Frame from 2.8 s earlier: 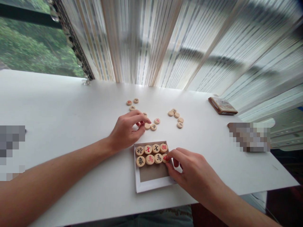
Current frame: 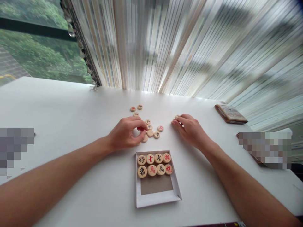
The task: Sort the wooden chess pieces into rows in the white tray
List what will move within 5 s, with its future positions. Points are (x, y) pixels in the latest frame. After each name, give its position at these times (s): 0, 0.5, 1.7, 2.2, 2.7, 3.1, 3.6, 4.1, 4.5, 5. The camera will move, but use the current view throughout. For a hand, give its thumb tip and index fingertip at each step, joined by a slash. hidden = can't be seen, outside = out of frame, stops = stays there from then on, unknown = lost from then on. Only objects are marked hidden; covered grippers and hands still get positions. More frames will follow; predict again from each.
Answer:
wooden chess piece with red cannon character: (144, 138) (144, 135) (142, 135) (142, 135) (142, 135) (142, 135) (142, 134) (142, 134) (158, 133) (155, 127)
left hand: (145, 131)/(147, 133) (146, 138)/(148, 138) (143, 125)/(145, 127) (152, 134)/(153, 134) (153, 134)/(153, 133) (152, 130)/(152, 130) (147, 130)/(145, 131) (144, 133)/(143, 134) (160, 136)/(158, 133) (160, 129)/(154, 127)
right hand: (174, 121)/(172, 125) (182, 121)/(183, 126) (188, 121)/(185, 122) (190, 120)/(185, 122) (188, 122)/(185, 123) (187, 122)/(185, 123) (188, 121)/(186, 122) (189, 120)/(187, 120) (170, 130)/(168, 129) (154, 125)/(151, 125)

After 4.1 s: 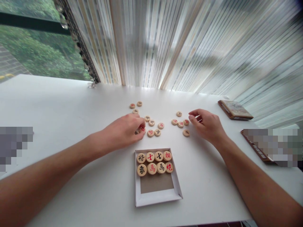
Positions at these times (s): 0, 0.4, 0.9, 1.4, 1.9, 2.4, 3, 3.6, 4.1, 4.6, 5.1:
wooden chess piece with red cannon character: (142, 131) (158, 130) (154, 124) (146, 117) (148, 118) (148, 116) (151, 120) (149, 119) (148, 117) stops
left hand: (144, 131)/(142, 132) (161, 134)/(158, 130) (160, 127)/(154, 125) (153, 120)/(151, 117) (152, 121)/(152, 118) (152, 120)/(152, 112) (153, 127)/(157, 118) (152, 126)/(155, 116) (151, 124)/(151, 114) stops
right hand: (191, 117)/(189, 116) (171, 128)/(169, 126) (154, 122)/(150, 122) (148, 119)/(148, 115) (147, 121)/(150, 119) (149, 115)/(148, 113) (147, 125)/(152, 122) (147, 120)/(150, 122) (148, 124)/(151, 115) (148, 124)/(149, 114) (148, 124)/(148, 114)

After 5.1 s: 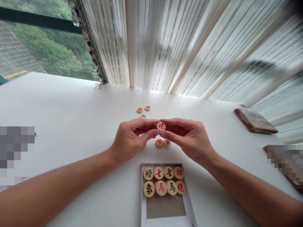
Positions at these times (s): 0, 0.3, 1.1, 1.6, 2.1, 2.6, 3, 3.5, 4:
wooden chess piece with red cannon character: (161, 127) (161, 126) (161, 126) (162, 128) (163, 133) (162, 134) (161, 132) (162, 131) (166, 142)
left hand: (164, 136)/(162, 122) (164, 133)/(162, 123) (164, 135)/(161, 123) (164, 133)/(162, 126) (167, 140)/(168, 129) (166, 142)/(169, 131) (166, 138)/(168, 128) (164, 135)/(161, 130) (163, 142)/(165, 143)
right hand: (159, 135)/(160, 123) (160, 134)/(160, 123) (161, 135)/(162, 121) (159, 135)/(159, 130) (157, 142)/(160, 136) (157, 136)/(163, 141) (160, 137)/(160, 138) (160, 137)/(158, 129) (164, 152)/(161, 141)

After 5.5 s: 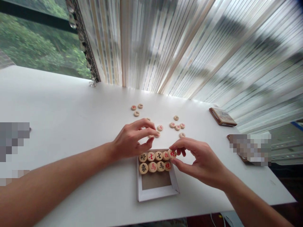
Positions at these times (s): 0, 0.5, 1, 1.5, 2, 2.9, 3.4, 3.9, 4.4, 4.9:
wooden chess piece with red cannon character: (172, 153) (172, 166) (169, 166) stops
left hand: (152, 137)/(158, 137) (152, 137)/(159, 137) (152, 137)/(159, 137) (152, 137)/(159, 137) (152, 137)/(159, 138) (151, 134)/(157, 134) (138, 113)/(143, 114) (136, 110)/(139, 111) (138, 113)/(141, 114) (138, 113)/(141, 115)
right hand: (171, 158)/(170, 154) (173, 170)/(169, 165) (172, 169)/(170, 166) (172, 168)/(169, 167) (170, 170)/(167, 168) (173, 149)/(169, 145) (172, 116)/(168, 116) (192, 114)/(179, 114) (189, 115)/(177, 116) (193, 115)/(179, 116)

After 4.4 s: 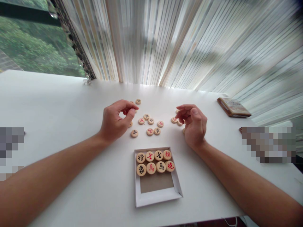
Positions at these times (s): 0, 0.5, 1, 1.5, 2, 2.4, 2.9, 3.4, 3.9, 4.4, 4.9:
wooden chess piece with black cannon character: (178, 112) (178, 112) (178, 112) (178, 112) (178, 112) (182, 114) (166, 119) (158, 128) stops
left hand: (133, 109)/(137, 111) (134, 110)/(138, 111) (133, 110)/(137, 112) (133, 110)/(137, 111) (133, 110)/(137, 111) (133, 110)/(137, 112) (145, 118)/(146, 117) (159, 132)/(158, 127) (160, 132)/(160, 131) (159, 130)/(162, 123) (163, 137)/(162, 124)
right hand: (192, 108)/(178, 110) (196, 108)/(180, 110) (208, 103)/(191, 105) (204, 99)/(195, 101) (177, 112)/(175, 110) (178, 113)/(181, 112) (165, 121)/(166, 115) (159, 130)/(159, 125) (157, 135)/(161, 130) (161, 128)/(160, 125) (159, 133)/(159, 127)

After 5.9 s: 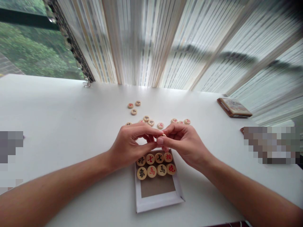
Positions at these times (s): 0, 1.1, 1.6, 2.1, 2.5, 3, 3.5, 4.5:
wooden chess piece with black cannon character: (162, 137) (160, 132) (159, 130) (160, 130) (160, 132) (160, 136) stops
left hand: (162, 145)/(165, 136) (160, 137)/(164, 128) (159, 136)/(161, 127) (160, 136)/(161, 127) (160, 137)/(162, 130) (162, 144)/(165, 131) (163, 145)/(165, 133) (161, 145)/(165, 134)
right hand: (156, 146)/(161, 138) (158, 142)/(159, 128) (157, 141)/(160, 127) (157, 143)/(159, 125) (158, 138)/(156, 132) (155, 145)/(155, 141) (161, 135)/(161, 143) (157, 150)/(157, 140)

